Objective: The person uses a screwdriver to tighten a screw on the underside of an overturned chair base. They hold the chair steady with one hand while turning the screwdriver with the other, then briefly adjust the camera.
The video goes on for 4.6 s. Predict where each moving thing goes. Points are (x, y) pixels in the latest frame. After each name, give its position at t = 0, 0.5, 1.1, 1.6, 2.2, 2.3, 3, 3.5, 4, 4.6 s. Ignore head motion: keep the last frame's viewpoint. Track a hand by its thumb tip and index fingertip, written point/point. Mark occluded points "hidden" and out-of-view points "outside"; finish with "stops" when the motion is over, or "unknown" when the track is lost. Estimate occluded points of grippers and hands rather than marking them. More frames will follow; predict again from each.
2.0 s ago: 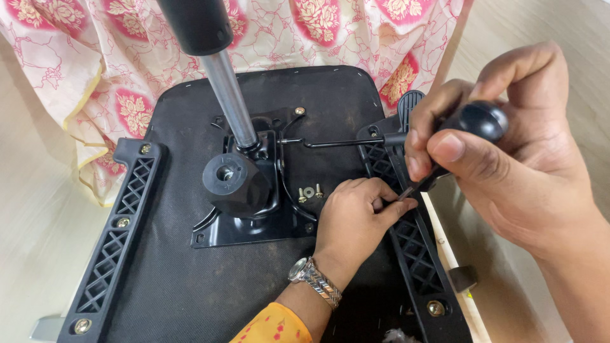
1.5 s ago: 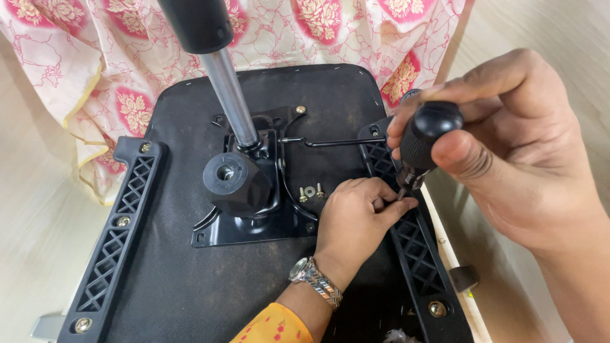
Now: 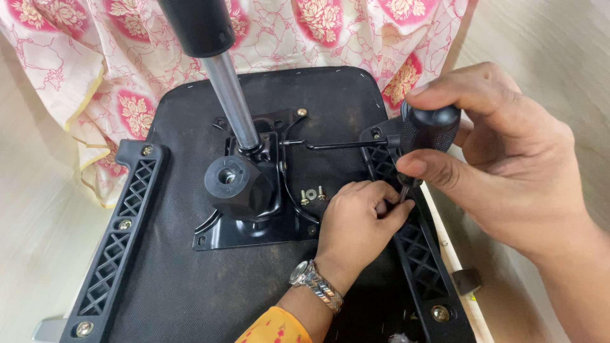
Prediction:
black-handled screwdriver: (423, 145) (417, 149) (431, 135) (434, 127) (416, 143) (421, 136) (424, 137) (418, 135) stops
right hand: (412, 168)/(422, 104) (430, 160)/(413, 109) (414, 156)/(426, 94) (434, 140)/(447, 71) (415, 166)/(415, 108) (418, 152)/(417, 85) (401, 173)/(421, 92) (414, 164)/(420, 83) (429, 139)/(423, 85) (430, 151)/(421, 104)

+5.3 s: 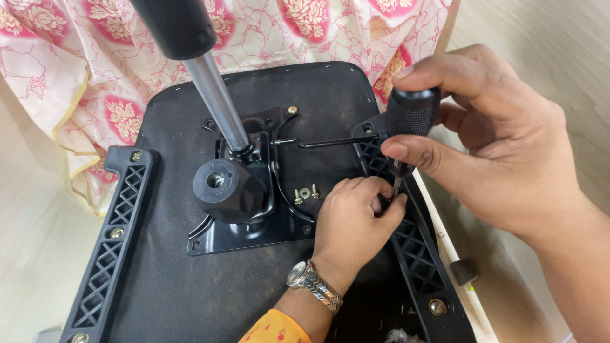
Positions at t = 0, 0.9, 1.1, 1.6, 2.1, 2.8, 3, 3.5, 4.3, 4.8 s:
black-handled screwdriver: (410, 129) (411, 130) (409, 129) (414, 130) (409, 130) (410, 134) (402, 138) (408, 128) (401, 131) (402, 138)
right hand: (394, 151)/(405, 83) (407, 148)/(407, 92) (415, 140)/(407, 89) (398, 153)/(411, 84) (409, 141)/(405, 95) (400, 152)/(406, 98) (403, 158)/(398, 111) (404, 153)/(408, 98) (401, 150)/(407, 98) (389, 173)/(398, 94)

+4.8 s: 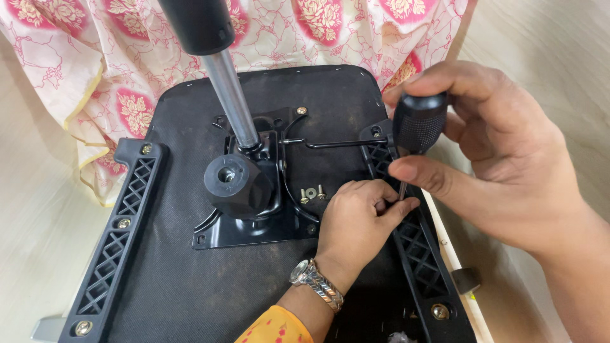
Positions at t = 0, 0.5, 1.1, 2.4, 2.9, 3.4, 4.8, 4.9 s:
black-handled screwdriver: (415, 138) (414, 134) (414, 133) (411, 130) (420, 125) (421, 123) (418, 132) (418, 132)
right hand: (400, 172)/(413, 94) (409, 152)/(414, 88) (395, 160)/(412, 81) (407, 160)/(420, 86) (412, 146)/(432, 85) (408, 133)/(427, 58) (407, 151)/(425, 87) (404, 150)/(418, 85)

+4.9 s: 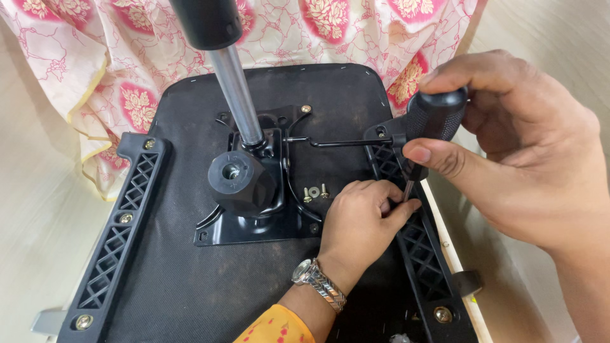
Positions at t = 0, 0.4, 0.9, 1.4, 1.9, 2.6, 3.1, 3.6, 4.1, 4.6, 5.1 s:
black-handled screwdriver: (428, 132) (427, 130) (443, 120) (433, 133) (437, 123) (432, 136) (430, 142) (440, 143) (446, 144) (441, 162) (444, 142)
right hand: (412, 150)/(429, 85) (423, 144)/(427, 76) (415, 134)/(448, 59) (417, 155)/(427, 85) (432, 132)/(457, 63) (426, 153)/(438, 99) (415, 173)/(435, 106) (443, 152)/(445, 108) (433, 155)/(448, 116) (451, 165)/(448, 136) (442, 139)/(448, 101)

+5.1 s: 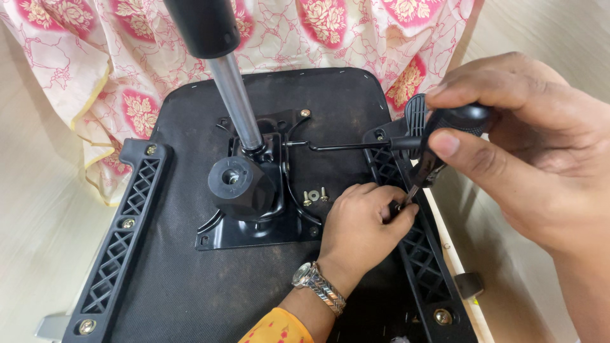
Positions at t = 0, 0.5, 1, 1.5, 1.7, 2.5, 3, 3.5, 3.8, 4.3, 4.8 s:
black-handled screwdriver: (440, 145) (448, 137) (435, 142) (439, 146) (433, 136) (426, 139) (424, 134) (422, 141) (431, 133) (425, 141) (424, 135)
right hand: (438, 142)/(443, 105) (428, 138)/(442, 87) (435, 151)/(443, 103) (425, 159)/(438, 111) (442, 128)/(447, 90) (418, 154)/(432, 86) (425, 144)/(422, 86) (419, 160)/(424, 96) (430, 134)/(433, 90) (412, 161)/(422, 101) (428, 136)/(425, 100)

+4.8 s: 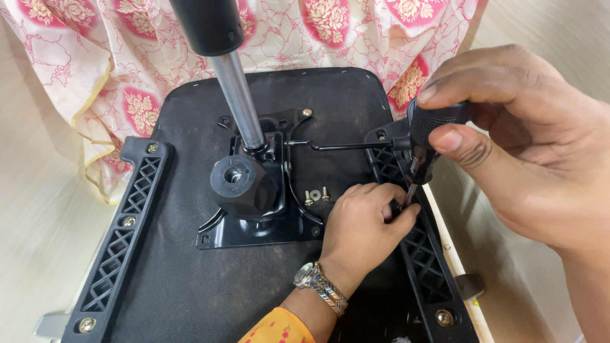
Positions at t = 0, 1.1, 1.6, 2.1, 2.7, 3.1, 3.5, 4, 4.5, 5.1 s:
black-handled screwdriver: (431, 135) (436, 136) (426, 134) (426, 132) (426, 140) (433, 139) (438, 136) (440, 140) (440, 140) (446, 137)
right hand: (434, 136)/(432, 100) (423, 151)/(438, 91) (431, 134)/(436, 85) (436, 130)/(434, 89) (432, 148)/(434, 111) (426, 158)/(433, 93) (434, 144)/(439, 93) (423, 159)/(435, 100) (451, 141)/(444, 105) (447, 131)/(447, 89)

